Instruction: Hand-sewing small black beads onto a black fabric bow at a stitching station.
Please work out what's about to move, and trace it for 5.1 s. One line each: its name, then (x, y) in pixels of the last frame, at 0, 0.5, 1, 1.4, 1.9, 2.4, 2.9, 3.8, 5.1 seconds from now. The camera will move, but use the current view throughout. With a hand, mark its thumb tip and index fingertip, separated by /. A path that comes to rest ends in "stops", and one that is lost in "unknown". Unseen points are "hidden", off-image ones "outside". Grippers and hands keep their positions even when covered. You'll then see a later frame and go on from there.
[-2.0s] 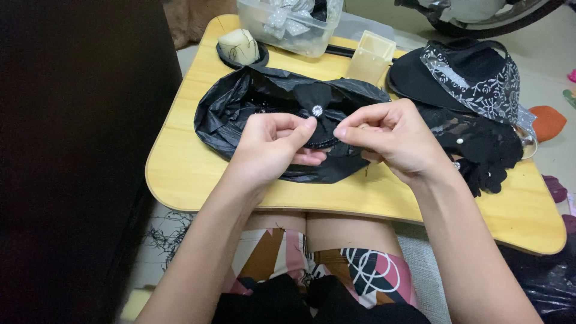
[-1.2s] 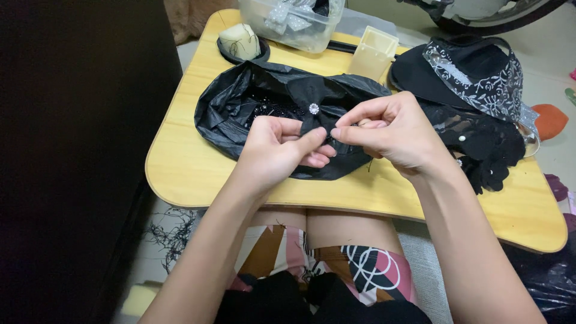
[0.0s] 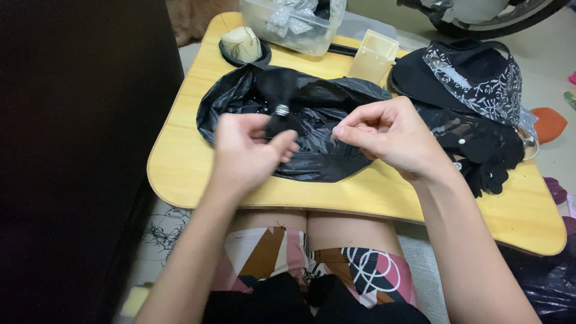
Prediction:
black fabric bow with rhinestone center: (282, 109) (210, 97) (247, 101) (256, 103) (257, 102) (258, 103) stops
sewing needle with black thread: (334, 137) (363, 95) (295, 110) (291, 123) (292, 123) (292, 123) (292, 124) (284, 120) hidden
left hand: (291, 134)/(290, 135) (224, 123)/(225, 125) (273, 119)/(272, 123) (284, 117)/(281, 117) (283, 117)/(281, 117) (285, 116)/(281, 116) (285, 116)/(281, 115) (279, 122)/(279, 117) (281, 131)/(282, 134)
right hand: (342, 134)/(339, 134) (373, 98)/(368, 94) (302, 123)/(292, 131) (297, 127)/(289, 137) (297, 129)/(290, 138) (296, 130)/(289, 138) (297, 130)/(289, 137) (287, 120)/(278, 131) (363, 77)/(359, 85)

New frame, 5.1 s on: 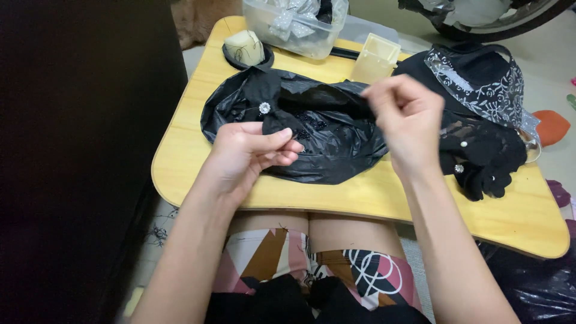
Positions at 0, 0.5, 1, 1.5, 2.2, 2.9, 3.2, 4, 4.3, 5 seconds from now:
black fabric bow with rhinestone center: (265, 108) (260, 125) (293, 155) (299, 159) (300, 161) (303, 163) (304, 165) stops
sewing needle with black thread: hidden (317, 131) (326, 116) (329, 116) (348, 113) (337, 130) (332, 134) (332, 133) (332, 131) hidden
left hand: (287, 133)/(287, 135) (290, 136)/(285, 123) (295, 141)/(296, 136) (315, 137)/(318, 132) (318, 141)/(322, 137) (321, 142)/(322, 139) (320, 144)/(322, 139) (320, 144)/(324, 139) (324, 145)/(326, 140) (327, 145)/(331, 140)
right hand: (368, 79)/(364, 87) (322, 133)/(324, 134) (331, 118)/(331, 120) (333, 120)/(334, 123) (356, 112)/(350, 114) (339, 125)/(339, 128) (334, 130)/(336, 135) stops

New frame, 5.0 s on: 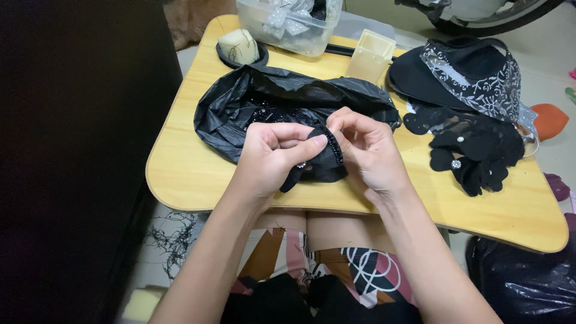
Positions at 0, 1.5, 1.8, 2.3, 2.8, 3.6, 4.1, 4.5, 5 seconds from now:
black fabric bow with rhinestone center: (303, 165) (299, 161) (307, 150) (274, 143) (277, 152) (282, 154) (285, 158) (294, 161) (297, 161)
sewing needle with black thread: hidden (329, 127) (319, 117) (309, 127) (300, 136) (299, 136) (304, 137) (317, 141) (324, 140)
left hand: (321, 144)/(325, 138) (309, 142)/(313, 138) (308, 145)/(309, 144) (270, 130)/(266, 128) (278, 132)/(286, 130) (281, 134)/(291, 135) (290, 137)/(297, 136) (303, 140)/(308, 138) (310, 136)/(312, 133)
right hand: (327, 129)/(331, 136) (333, 133)/(334, 123) (324, 113)/(326, 114) (364, 99)/(358, 116) (314, 139)/(304, 141) (317, 145)/(305, 150) (319, 146)/(307, 152) (328, 145)/(316, 153) (332, 141)/(322, 150)

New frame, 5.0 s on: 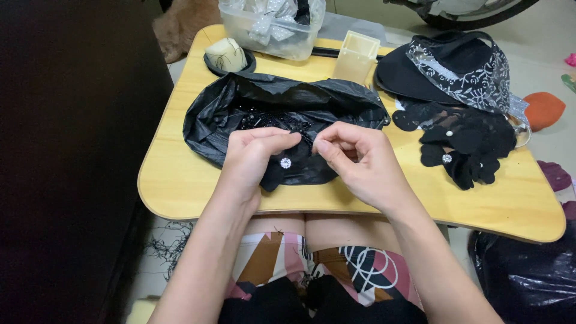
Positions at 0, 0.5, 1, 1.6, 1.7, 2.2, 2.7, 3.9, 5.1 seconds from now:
black fabric bow with rhinestone center: (286, 163) (287, 160) (293, 167) (295, 183) (298, 179) (308, 116) (274, 114) (293, 119) (254, 107)
sewing needle with black thread: (311, 141) (312, 138) (314, 136) (325, 135) (326, 135) (334, 135) hidden (315, 133) (376, 95)
left hand: (297, 138)/(299, 135) (301, 135)/(300, 135) (312, 149)/(310, 148) (312, 176)/(308, 172) (314, 170)/(310, 165) (313, 146)/(313, 141) (275, 139)/(280, 142) (287, 147)/(292, 152) (268, 133)/(266, 135)
right hand: (319, 142)/(309, 151) (320, 138)/(310, 149) (318, 140)/(314, 132) (315, 158)/(309, 166) (318, 152)/(309, 157) (342, 121)/(337, 121) (422, 92)/(415, 91) (321, 128)/(315, 140) (389, 88)/(380, 87)

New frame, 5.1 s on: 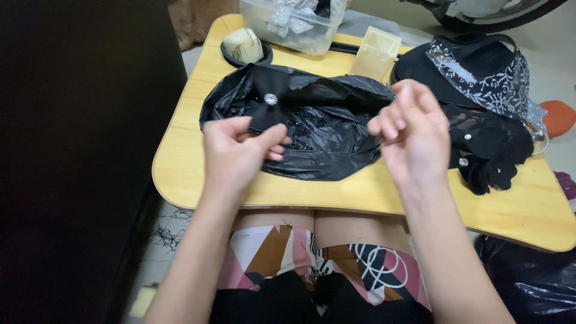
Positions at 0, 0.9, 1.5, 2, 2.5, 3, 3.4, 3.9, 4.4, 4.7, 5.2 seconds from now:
black fabric bow with rhinestone center: (270, 99) (294, 101) (309, 105) (302, 102) (246, 115) hidden hidden hidden hidden hidden hidden
sewing needle with black thread: (394, 94) (312, 134) (320, 142) (335, 136) (321, 126) (309, 144) (303, 143) (301, 144) (305, 141) (300, 143) (299, 143)
left hand: (282, 126)/(279, 128) (307, 128)/(305, 134) (286, 130)/(291, 131) (281, 131)/(288, 131) (230, 126)/(214, 109) (277, 145)/(282, 128) (278, 148)/(281, 136) stops
right hand: (408, 86)/(399, 85) (318, 134)/(317, 132) (325, 141)/(325, 139) (340, 131)/(339, 132) (328, 122)/(325, 120) (323, 150)/(314, 142) (316, 150)/(308, 144) (318, 152)/(306, 142) (317, 145)/(310, 141) stops

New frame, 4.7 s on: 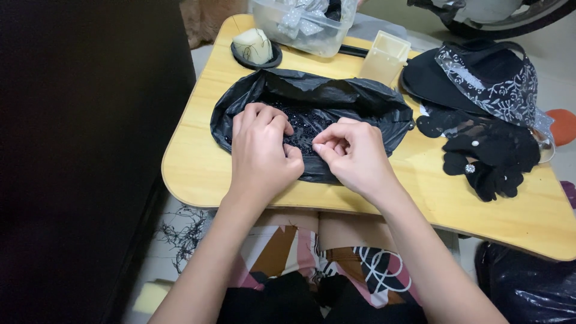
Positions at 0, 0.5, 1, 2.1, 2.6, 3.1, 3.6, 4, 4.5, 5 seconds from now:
right hand: (323, 148)/(316, 145) (323, 148)/(314, 144) (321, 148)/(315, 144) (319, 149)/(306, 140) (318, 147)/(309, 141) (315, 148)/(301, 139) (323, 141)/(315, 137) (322, 143)/(315, 141) (325, 142)/(319, 139) (326, 144)/(320, 139)

